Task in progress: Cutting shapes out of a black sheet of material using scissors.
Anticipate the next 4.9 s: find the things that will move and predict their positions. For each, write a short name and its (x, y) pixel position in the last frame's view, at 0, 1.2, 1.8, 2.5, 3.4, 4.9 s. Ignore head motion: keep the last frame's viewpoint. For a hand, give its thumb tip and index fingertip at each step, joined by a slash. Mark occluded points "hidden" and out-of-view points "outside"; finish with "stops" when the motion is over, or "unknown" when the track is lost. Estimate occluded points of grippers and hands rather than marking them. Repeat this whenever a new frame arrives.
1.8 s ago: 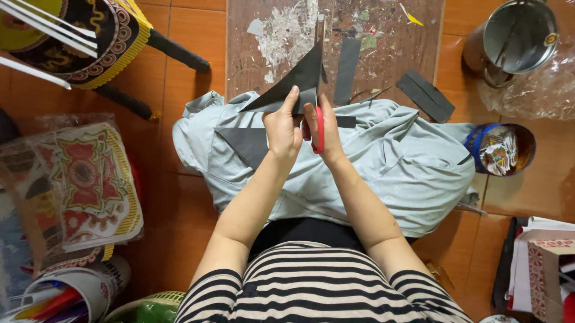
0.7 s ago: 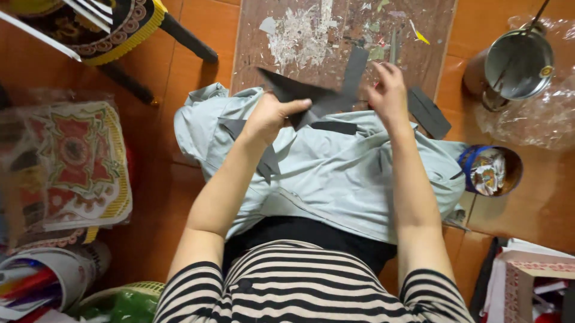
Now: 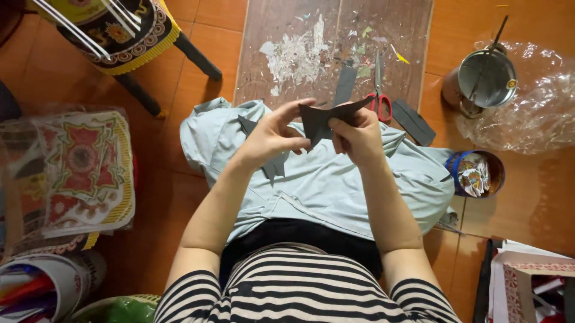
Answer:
pointed black paper piece: (323, 118) (315, 113) (319, 104) (345, 99) (340, 97) (320, 90)
clear round container of paper cutouts: hidden hidden hidden outside outside (460, 303)
left hand: (306, 142)/(312, 99) (312, 142)/(313, 131) (315, 137)/(317, 121) (314, 131)/(319, 129) (318, 119)/(325, 118) (300, 108)/(302, 111)
right hand: (332, 121)/(334, 118) (325, 150)/(328, 140) (317, 142)/(318, 138) (331, 131)/(348, 116) (385, 164)/(408, 150) (438, 278)/(435, 283)

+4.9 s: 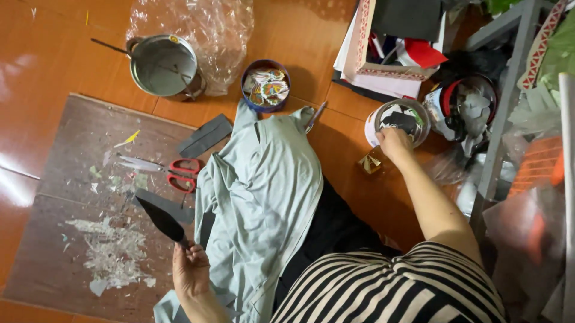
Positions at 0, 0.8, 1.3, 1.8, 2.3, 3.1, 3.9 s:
pointed black paper piece: (164, 222) (152, 233) (147, 233) (147, 232) (146, 230) (154, 237) (141, 233)
clear round container of paper cutouts: (401, 122) (339, 98) (347, 104) (339, 108) stops
left hand: (177, 247)/(181, 243) (170, 256)/(176, 251) (164, 259)/(171, 252) (164, 260)/(171, 250) (162, 259)/(170, 252) (166, 263)/(172, 260) (156, 258)/(164, 252)
right hand: (375, 136)/(380, 139) (331, 127)/(332, 129) (334, 127)/(334, 125) (399, 125)/(399, 120) (388, 134)/(395, 116) (341, 106)/(341, 101) (438, 108)/(463, 93)

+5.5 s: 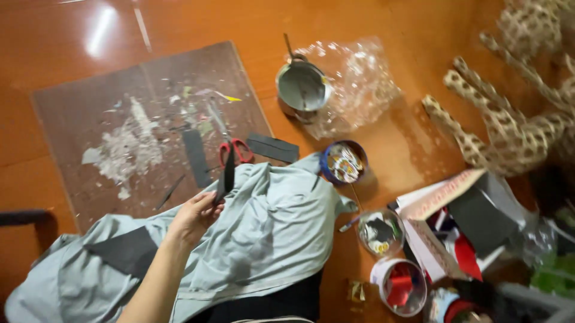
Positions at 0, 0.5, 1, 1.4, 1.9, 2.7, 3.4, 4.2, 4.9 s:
pointed black paper piece: (227, 176) (231, 166) (225, 150) (219, 154) (221, 149) (267, 171) (266, 177) (269, 182) (256, 184)
small cream stapler: hidden hidden (366, 177) (348, 188) (349, 195) (293, 187) (284, 193) (280, 200) (286, 197)
left hand: (210, 193)/(215, 194) (216, 190)/(221, 191) (211, 178)/(216, 178) (209, 182)/(212, 182) (211, 178)/(215, 180) (248, 188)/(249, 185) (246, 193)/(242, 189) (248, 197)/(246, 191) (239, 200)/(236, 193)

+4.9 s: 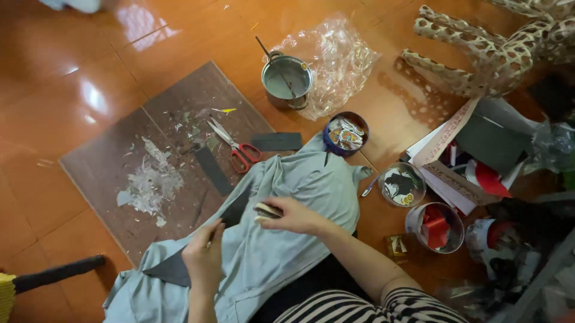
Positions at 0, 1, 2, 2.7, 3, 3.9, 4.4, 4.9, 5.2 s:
pointed black paper piece: (235, 208) (215, 217) (236, 195) (249, 190) (262, 197) (259, 198) (254, 206) (247, 206) (246, 205)
small cream stapler: (268, 213) (293, 155) (280, 181) (269, 201) (264, 213) (259, 215) (254, 223) (253, 221) (254, 218)
left hand: (222, 227)/(218, 221) (201, 238)/(199, 236) (218, 212)/(217, 207) (231, 210)/(227, 207) (239, 214)/(237, 209) (244, 225)/(238, 200) (241, 229)/(233, 206) (238, 228)/(232, 212) (233, 226)/(229, 215)
right hand: (263, 228)/(258, 209) (278, 168)/(288, 147) (268, 193)/(280, 168) (270, 214)/(264, 193) (263, 225)/(256, 206) (253, 223)/(247, 212) (247, 231)/(241, 218) (248, 228)/(248, 219) (248, 226)/(259, 221)

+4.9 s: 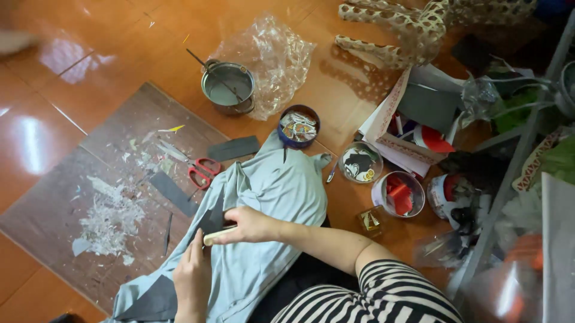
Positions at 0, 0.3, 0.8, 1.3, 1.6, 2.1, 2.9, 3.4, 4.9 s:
pointed black paper piece: (212, 220) (212, 220) (156, 239) (131, 218) (133, 219) (145, 208) (140, 219) (151, 223) (147, 246)
small cream stapler: (220, 234) (225, 230) (235, 201) (247, 167) (234, 217) (236, 222) (196, 188) stops
left hand: (209, 245)/(199, 230) (205, 243)/(198, 234) (161, 269)/(154, 266) (141, 251)/(141, 249) (146, 244)/(153, 244) (155, 232)/(153, 234) (152, 237)/(125, 231) (161, 236)/(150, 236) (280, 217)/(251, 179)
right hand: (216, 242)/(216, 232) (217, 240)/(229, 231) (356, 76)/(354, 67) (282, 161)/(283, 151) (284, 189)/(288, 175) (293, 187)/(297, 175) (237, 122)/(236, 109) (238, 109)/(244, 92) (120, 221)/(83, 212)

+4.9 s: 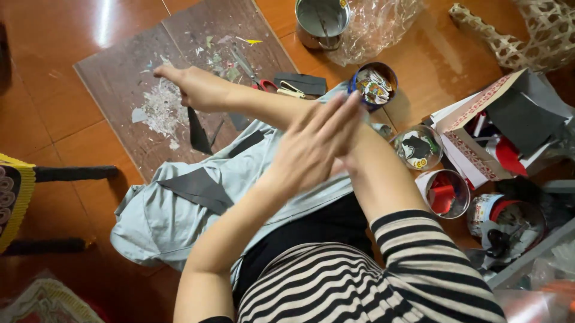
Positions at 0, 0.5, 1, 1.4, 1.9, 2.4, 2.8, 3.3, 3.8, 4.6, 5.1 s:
pointed black paper piece: (198, 131) (212, 133) (226, 132) (228, 128) (224, 136) (223, 149) (227, 149) (234, 146) (232, 144) (250, 162) (249, 164)
left hand: (346, 165)/(340, 112) (199, 120)/(187, 103) (224, 129)/(217, 116) (228, 137)/(214, 117) (221, 144)/(213, 124) (222, 147)/(216, 126) (226, 149)/(221, 128) (228, 149)/(228, 127) (225, 149)/(228, 137) (252, 158)/(246, 146) (249, 160)/(246, 154)
right hand: (183, 96)/(155, 69) (204, 100)/(179, 67) (233, 107)/(219, 77) (232, 111)/(222, 73) (231, 116)/(224, 79) (233, 123)/(226, 88) (236, 118)/(230, 87) (238, 124)/(230, 95) (245, 138)/(237, 116) (259, 149)/(260, 143) (259, 148)/(260, 143)

